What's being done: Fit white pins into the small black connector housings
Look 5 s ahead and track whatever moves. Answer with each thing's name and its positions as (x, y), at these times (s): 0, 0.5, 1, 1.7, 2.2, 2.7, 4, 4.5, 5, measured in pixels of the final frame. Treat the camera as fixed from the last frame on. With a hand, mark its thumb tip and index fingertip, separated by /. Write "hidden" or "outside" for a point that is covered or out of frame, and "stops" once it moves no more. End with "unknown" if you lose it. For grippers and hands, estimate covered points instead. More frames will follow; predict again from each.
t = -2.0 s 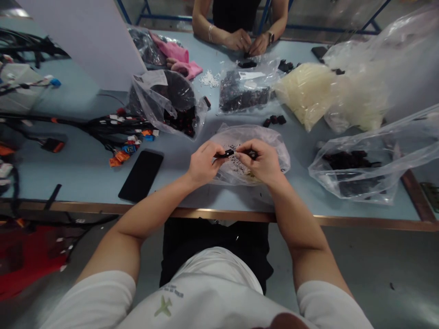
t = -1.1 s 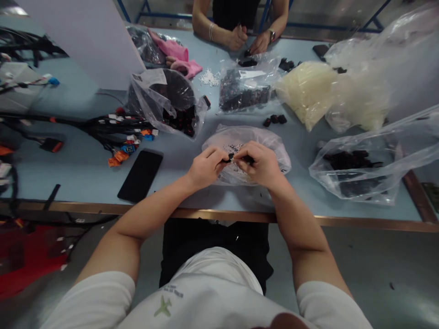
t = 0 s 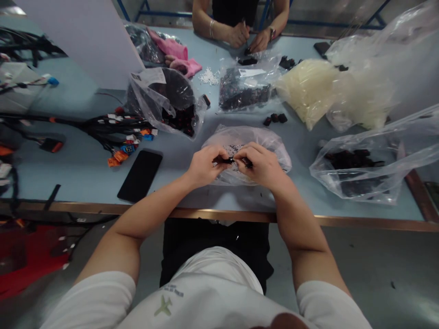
black pen-like insertion tool: (247, 163) (241, 171) (252, 157) (262, 151) (259, 155) (253, 157) (252, 160) (250, 161) (246, 164)
small black connector housing: (224, 160) (221, 157) (223, 152) (220, 149) (221, 152) (222, 154) stops
left hand: (233, 163)/(226, 160) (230, 161)/(223, 157) (230, 157)/(227, 150) (225, 153)/(221, 146) (229, 157)/(225, 149) (229, 158)/(227, 150) stops
right hand: (238, 160)/(235, 163) (231, 163)/(225, 161) (256, 146)/(241, 153) (243, 144)/(245, 146) (239, 152)/(240, 154) (235, 156)/(235, 156) (234, 159)/(234, 159) (234, 159)/(233, 160) (233, 162)/(232, 163)

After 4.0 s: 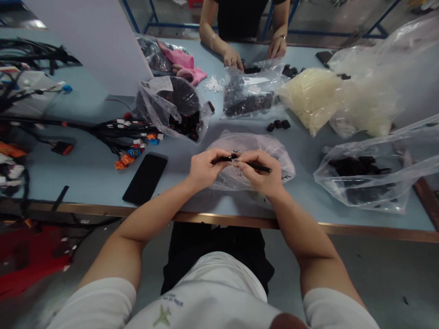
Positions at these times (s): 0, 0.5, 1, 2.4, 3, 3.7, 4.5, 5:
black pen-like insertion tool: (256, 165) (254, 166) (250, 169) (294, 154) (318, 144) hidden hidden (256, 157)
small black connector housing: (226, 159) (227, 161) (227, 161) (271, 136) hidden hidden hidden hidden
small black connector housing: hidden hidden hidden hidden hidden (205, 136) (226, 157) (227, 158)
left hand: (232, 162)/(231, 156) (232, 162)/(232, 157) (231, 163)/(232, 157) (226, 156)/(223, 145) (188, 140)/(195, 134) (206, 141)/(206, 134) (232, 160)/(230, 153) (231, 160)/(232, 154)
right hand: (238, 164)/(238, 164) (238, 164)/(237, 165) (237, 167)/(236, 168) (275, 144)/(274, 137) (304, 130)/(289, 131) (243, 163)/(240, 163) (245, 161)/(241, 162) (245, 158)/(239, 157)

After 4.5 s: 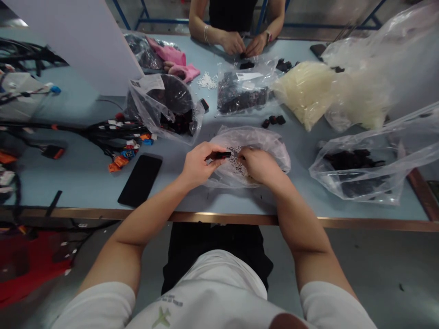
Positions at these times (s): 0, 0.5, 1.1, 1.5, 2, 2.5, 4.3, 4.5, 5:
small black connector housing: (221, 155) (222, 156) (223, 157) (224, 160) (225, 164) (225, 164) (224, 156) stops
left hand: (227, 159)/(225, 152) (226, 159)/(227, 152) (228, 161)/(228, 154) (227, 164)/(228, 155) (228, 165)/(231, 159) (229, 164)/(228, 161) (232, 161)/(228, 154) stops
right hand: (241, 159)/(237, 160) (240, 156)/(235, 155) (236, 153)/(237, 156) (236, 157)/(231, 160) (236, 160)/(231, 164) (229, 161)/(233, 163) (255, 141)/(239, 154) (257, 140)/(242, 150) (240, 152)/(238, 154)

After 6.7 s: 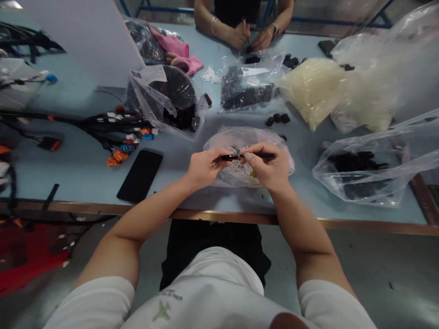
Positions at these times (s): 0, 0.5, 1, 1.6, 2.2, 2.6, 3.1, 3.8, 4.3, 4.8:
black pen-like insertion tool: (261, 156) (258, 160) (271, 152) (317, 134) (308, 134) hidden hidden (248, 157) (260, 151) (261, 152)
small black connector housing: (227, 158) (227, 159) (228, 157) (295, 119) hidden hidden hidden hidden hidden hidden
small black connector housing: hidden hidden hidden hidden hidden hidden (196, 124) (224, 152) (227, 154) (227, 155)
left hand: (233, 161)/(232, 156) (234, 161)/(232, 158) (235, 161)/(232, 155) (219, 144)/(213, 140) (180, 130)/(186, 122) (184, 133)/(189, 129) (198, 129)/(197, 121) (232, 156)/(228, 148) (234, 159)/(232, 151) (234, 161)/(232, 152)
right hand: (245, 154)/(241, 155) (242, 159)/(238, 159) (260, 144)/(248, 157) (296, 123)/(295, 126) (296, 128)/(293, 125) (246, 160)/(237, 161) (238, 164)/(232, 156) (240, 158)/(237, 157) (246, 152)/(244, 151) (247, 149)/(241, 148)

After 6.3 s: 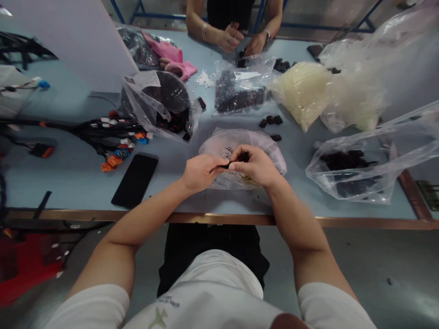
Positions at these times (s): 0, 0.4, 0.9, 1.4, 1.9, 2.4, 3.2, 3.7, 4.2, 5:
black pen-like insertion tool: (244, 157) (251, 151) (252, 152) (254, 152) (255, 152) (256, 149) (246, 159) (244, 160) (253, 151) (255, 153)
small black connector housing: (224, 165) (221, 154) (219, 152) (221, 153) (221, 155) (223, 157) (222, 163) (224, 164) (221, 158) (221, 156)
left hand: (229, 167)/(227, 164) (228, 160)/(222, 153) (225, 156)/(219, 151) (226, 157)/(220, 153) (227, 159)/(223, 153) (229, 162)/(224, 155) (227, 166)/(226, 161) (226, 166)/(228, 167) (227, 162)/(224, 156) (227, 161)/(224, 153)
right hand: (224, 165)/(233, 163) (232, 154)/(234, 155) (232, 159)/(230, 160) (236, 157)/(231, 157) (239, 153)/(240, 153) (236, 149)/(240, 152) (227, 161)/(233, 163) (228, 164)/(234, 163) (237, 147)/(231, 151) (238, 152)/(234, 152)

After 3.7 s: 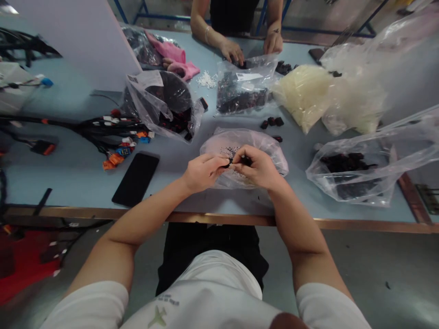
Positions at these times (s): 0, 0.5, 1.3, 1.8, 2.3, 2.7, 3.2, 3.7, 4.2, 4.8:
black pen-like insertion tool: (246, 161) (254, 151) (256, 154) (254, 155) (255, 161) (256, 160) (255, 161) (259, 159) (278, 157) (284, 153)
small black connector housing: (226, 164) (222, 158) (223, 157) (224, 158) (223, 158) (222, 158) (223, 159) (224, 159) (253, 146) hidden
left hand: (227, 167)/(229, 168) (228, 162)/(225, 156) (229, 162)/(225, 154) (228, 163)/(225, 156) (228, 163)/(225, 156) (228, 162)/(225, 156) (228, 163)/(226, 156) (229, 162)/(226, 155) (224, 159)/(220, 150) (189, 139)/(189, 138)
right hand: (229, 164)/(235, 164) (239, 147)/(233, 152) (240, 152)/(236, 153) (238, 154)/(235, 156) (238, 159)/(233, 159) (238, 157)/(234, 157) (237, 158)/(234, 159) (246, 154)/(238, 161) (262, 147)/(259, 146) (268, 143)/(261, 141)

